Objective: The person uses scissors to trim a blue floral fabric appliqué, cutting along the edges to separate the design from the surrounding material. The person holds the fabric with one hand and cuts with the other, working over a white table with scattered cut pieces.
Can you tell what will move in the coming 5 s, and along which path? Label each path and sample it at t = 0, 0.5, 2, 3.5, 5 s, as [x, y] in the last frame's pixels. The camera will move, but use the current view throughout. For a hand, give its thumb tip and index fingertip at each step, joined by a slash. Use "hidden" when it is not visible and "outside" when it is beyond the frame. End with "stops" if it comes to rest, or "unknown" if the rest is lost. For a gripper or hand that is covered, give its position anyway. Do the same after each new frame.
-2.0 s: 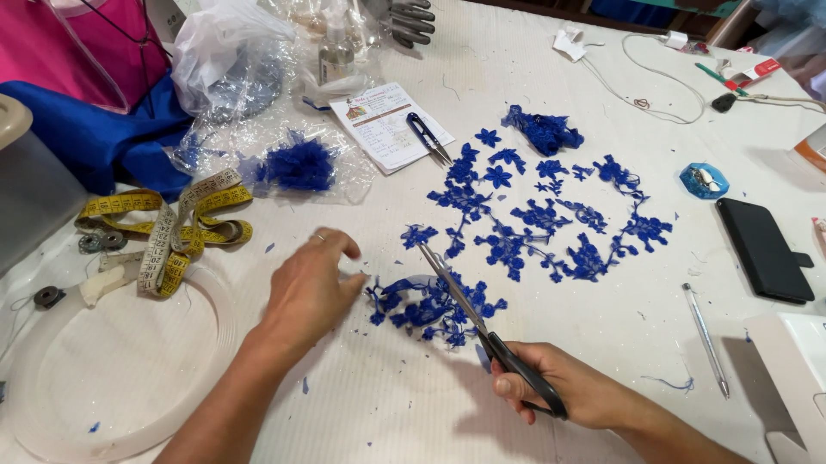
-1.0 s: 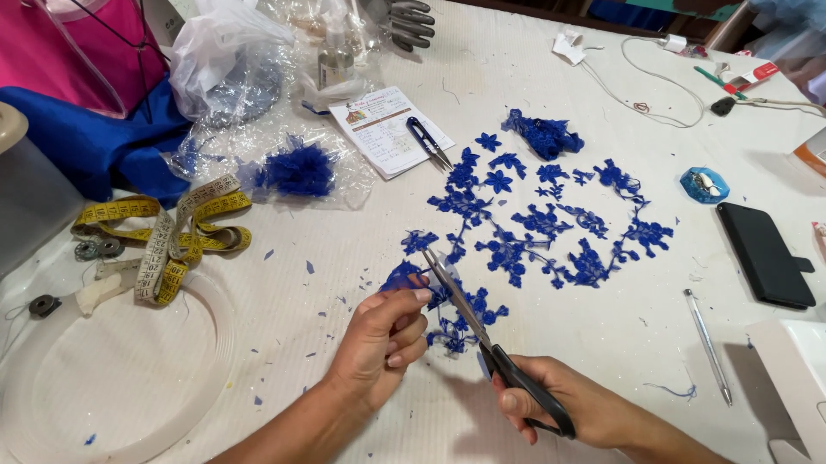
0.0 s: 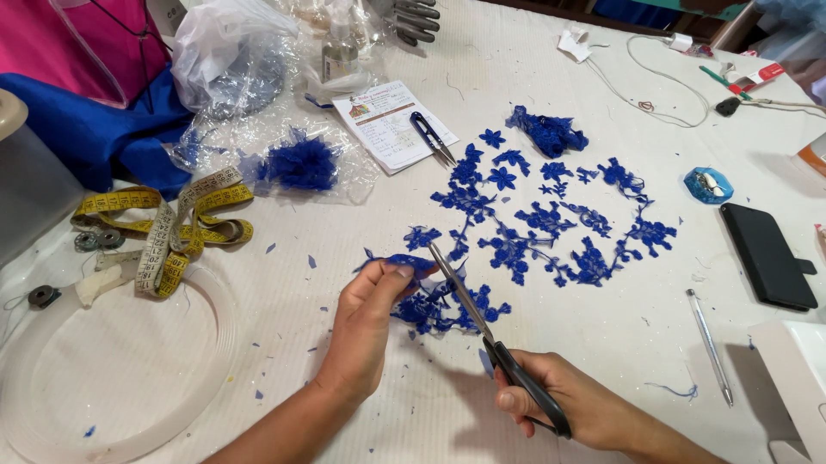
left hand: [406, 267]/[415, 279] [451, 301]/[462, 295] [444, 297]/[447, 295] [446, 302]/[448, 298] [449, 306]/[440, 312]

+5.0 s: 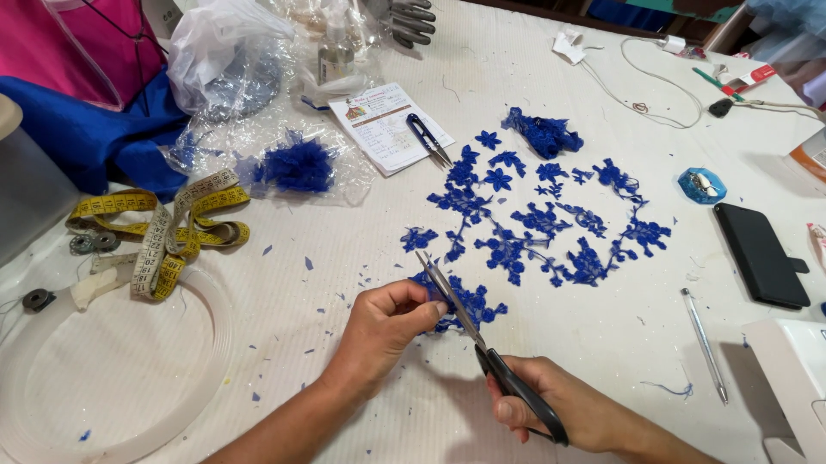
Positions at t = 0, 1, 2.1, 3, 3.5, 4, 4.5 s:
black-handled scissors: [484, 349] [484, 347] [510, 355] [493, 357] [490, 358] [491, 357] [508, 343]
left hand: [445, 306]/[436, 312] [442, 305]/[436, 309] [435, 316]/[444, 280] [434, 330]/[439, 284] [435, 333]/[445, 291] [432, 335]/[442, 289] [440, 335]/[424, 319]
right hand: [486, 399]/[494, 405] [490, 398]/[494, 402] [532, 409]/[547, 400] [511, 415]/[534, 404] [507, 415]/[529, 404] [510, 413]/[532, 405] [524, 387]/[520, 392]

